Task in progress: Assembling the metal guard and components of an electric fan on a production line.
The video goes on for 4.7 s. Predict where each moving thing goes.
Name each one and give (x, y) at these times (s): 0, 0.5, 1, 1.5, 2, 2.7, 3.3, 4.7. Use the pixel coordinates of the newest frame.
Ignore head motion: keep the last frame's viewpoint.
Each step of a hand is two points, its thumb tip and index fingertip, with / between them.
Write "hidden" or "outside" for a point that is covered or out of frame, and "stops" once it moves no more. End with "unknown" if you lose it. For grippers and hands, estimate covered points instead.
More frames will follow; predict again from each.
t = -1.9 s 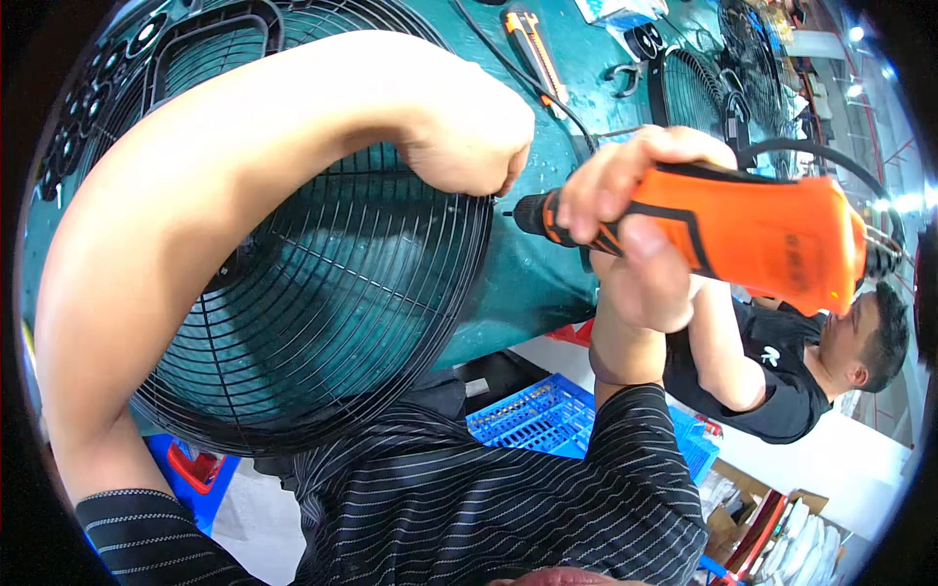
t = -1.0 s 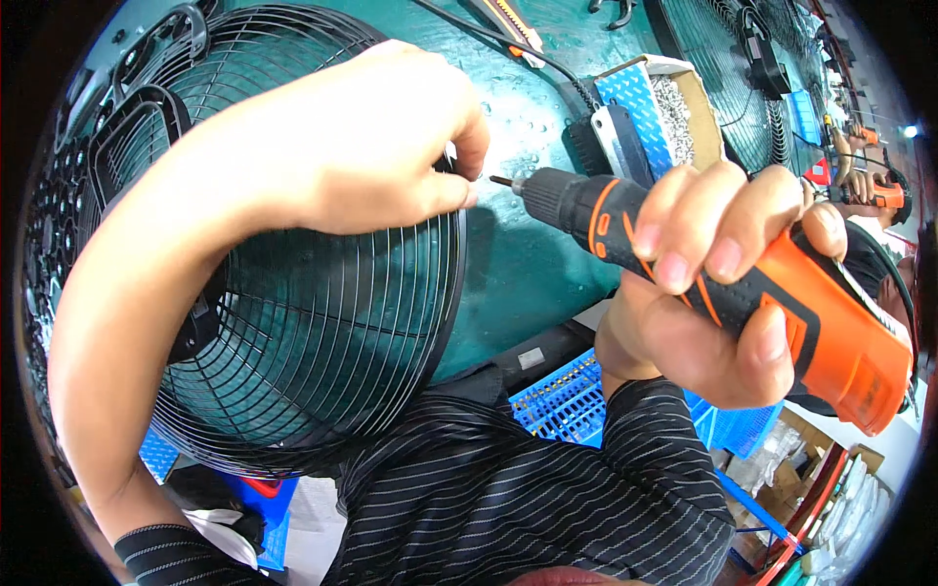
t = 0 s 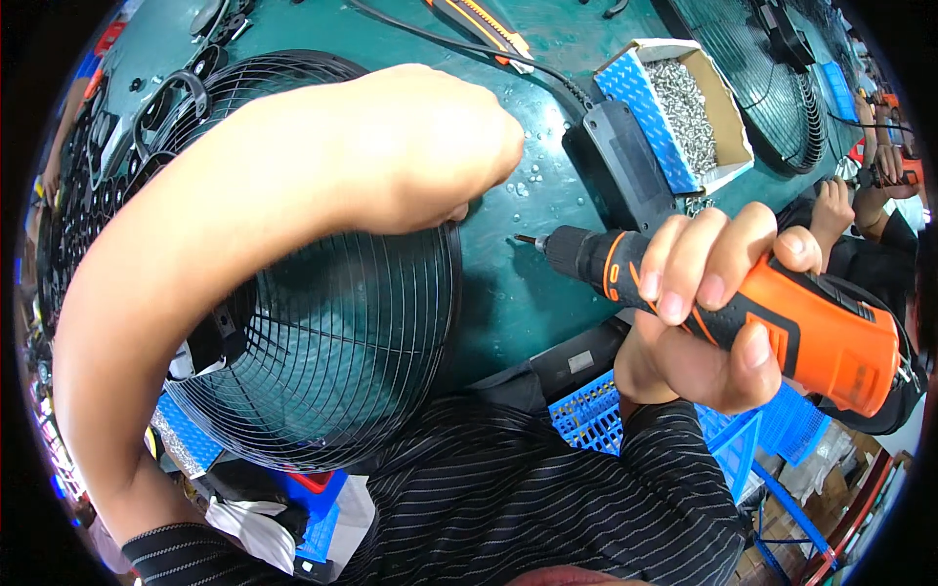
orange and black electric screwdriver: (721, 300) (734, 322) (747, 346) (741, 357) (733, 361) (758, 370) (744, 376) (737, 370)
left hand: (447, 202)/(450, 187) (450, 204)/(459, 192) (451, 213)/(464, 189) (448, 214)/(441, 188) (446, 200)/(433, 176) (462, 204)/(455, 169) (451, 215)/(447, 181) (416, 213)/(414, 186)
right hand: (758, 376)/(811, 235) (752, 386)/(805, 243) (756, 377)/(798, 252) (743, 364)/(771, 256) (727, 346)/(759, 252) (718, 329)/(748, 247) (714, 331)/(748, 250) (711, 323)/(759, 235)

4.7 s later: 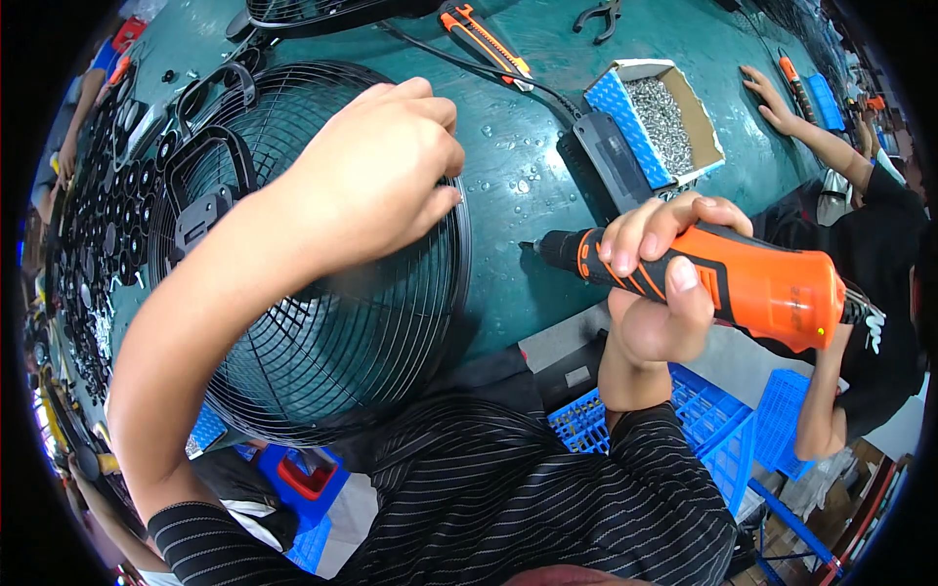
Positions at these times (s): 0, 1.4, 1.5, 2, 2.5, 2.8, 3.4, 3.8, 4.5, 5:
orange and black electric screwdriver: (696, 275) (652, 376) (619, 393) (539, 220) stops
black wire fan guard with motor housing: (315, 256) (306, 261) (306, 261) (306, 261) (293, 247) (268, 242) (247, 242) (259, 240) (261, 270) (297, 257)
left hand: (434, 197)/(434, 175) (474, 135)/(453, 113) (359, 148)/(351, 99) (265, 322)/(186, 233) (220, 299)/(170, 254) (204, 339)/(144, 307) (192, 386)/(119, 370) (207, 383)/(129, 369) (192, 370)/(124, 353) (233, 305)/(183, 266)
right hand: (680, 266)/(714, 197) (566, 320)/(616, 273) (555, 328)/(548, 290) (568, 213)/(525, 174) (596, 408)/(603, 385) (461, 203)/(454, 173) (474, 189)/(457, 171) (495, 203)/(481, 178) (509, 239)/(519, 170) (601, 341)/(619, 347)

